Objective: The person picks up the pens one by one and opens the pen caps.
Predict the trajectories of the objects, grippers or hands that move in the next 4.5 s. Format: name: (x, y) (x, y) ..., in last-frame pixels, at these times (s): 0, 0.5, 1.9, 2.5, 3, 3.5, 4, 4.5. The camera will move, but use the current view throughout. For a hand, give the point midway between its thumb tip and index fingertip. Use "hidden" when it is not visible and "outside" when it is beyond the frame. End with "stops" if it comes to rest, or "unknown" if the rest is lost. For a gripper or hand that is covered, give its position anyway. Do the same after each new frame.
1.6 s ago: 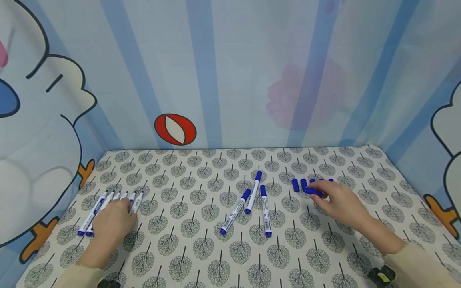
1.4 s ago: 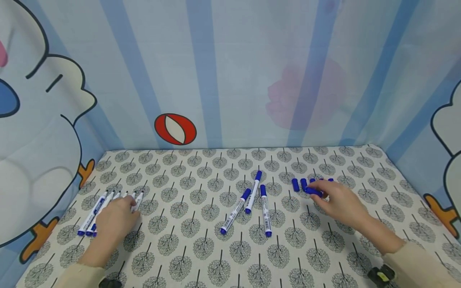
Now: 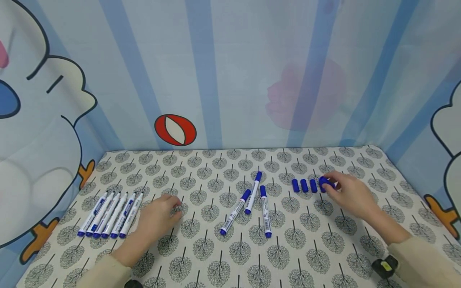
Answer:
blue pen cap: (327, 182) (334, 181) (342, 181) (341, 182) (340, 184) stops
left hand: (185, 205) (194, 206) (224, 208) (231, 208) stops
right hand: (316, 179) (322, 179) (332, 179) (332, 179) (332, 178) (334, 175) (331, 171) (315, 172)

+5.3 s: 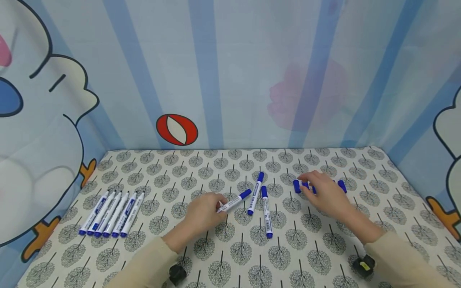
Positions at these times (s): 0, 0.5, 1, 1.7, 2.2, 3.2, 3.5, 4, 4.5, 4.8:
white marker pen: (230, 206) (234, 204) (240, 206) (245, 207) (245, 206) (241, 203) (233, 205) (229, 205) (220, 207) (211, 207)
blue pen cap: (245, 194) (252, 196) (261, 203) (269, 206) (271, 205) (272, 204) (277, 202) stops
left hand: (226, 204) (229, 203) (232, 203) (237, 203) (238, 202) (232, 201) (226, 202) (222, 201) (213, 204) (206, 205)
right hand: (294, 181) (281, 187) (269, 194) (259, 201) (260, 203) (264, 200) (267, 198) stops

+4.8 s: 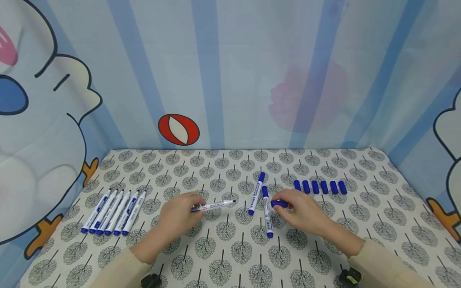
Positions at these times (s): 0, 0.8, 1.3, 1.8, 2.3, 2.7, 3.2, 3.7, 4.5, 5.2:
white marker pen: (212, 206) (193, 202) (185, 202) (173, 200) (160, 201) (154, 204) (151, 207) stops
blue pen cap: (279, 204) (281, 202) (282, 202) (284, 202) (287, 201) stops
left hand: (207, 205) (190, 205) (183, 206) (171, 205) (161, 204) (156, 208) (152, 213) stops
right hand: (269, 200) (272, 198) (273, 198) (275, 198) (277, 198) stops

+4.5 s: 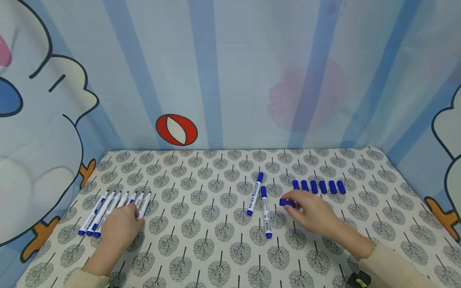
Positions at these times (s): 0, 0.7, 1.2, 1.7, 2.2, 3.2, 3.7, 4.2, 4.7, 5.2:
blue pen cap: (287, 202) (288, 203) (291, 200) (296, 195) (308, 189) (334, 178) (345, 178) (351, 179) (351, 182) (351, 184)
left hand: (146, 215) (147, 215) (161, 206) (179, 202) (194, 205) (229, 204) (241, 199) (247, 197) (250, 195) (251, 196)
right hand: (278, 199) (278, 199) (281, 197) (287, 192) (298, 185) (322, 175) (333, 175) (341, 179) stops

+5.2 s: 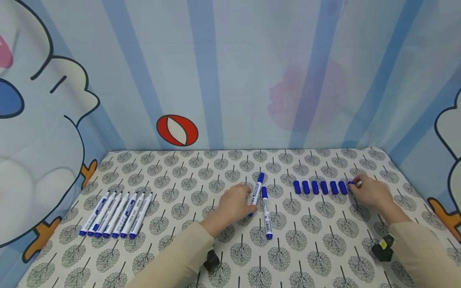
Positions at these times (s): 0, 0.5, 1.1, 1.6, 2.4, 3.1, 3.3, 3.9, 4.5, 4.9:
white marker pen: (256, 195) (256, 195) (255, 194) (253, 194) (247, 194) (247, 198) (247, 199) (245, 204) stops
blue pen cap: (261, 178) (261, 177) (262, 178) (262, 180) (263, 182) (267, 189) (268, 191) (267, 200) (269, 204) (271, 202)
left hand: (252, 196) (253, 199) (250, 201) (246, 201) (241, 197) (238, 198) stops
right hand: (344, 181) (344, 181) (344, 180) (344, 175) (323, 172) (293, 182) (287, 186) (271, 195) (263, 199) (261, 200)

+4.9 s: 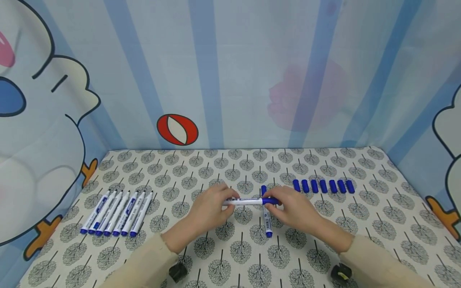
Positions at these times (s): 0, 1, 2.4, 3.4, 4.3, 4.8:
white marker pen: (245, 202) (245, 203) (232, 198) (204, 200) (185, 200) (175, 200)
blue pen cap: (271, 201) (270, 201) (291, 194) (292, 198) (296, 197) (298, 196)
left hand: (236, 198) (236, 199) (219, 194) (197, 198) (182, 203) (175, 204)
right hand: (261, 199) (260, 199) (281, 191) (283, 195) (286, 193) (288, 193)

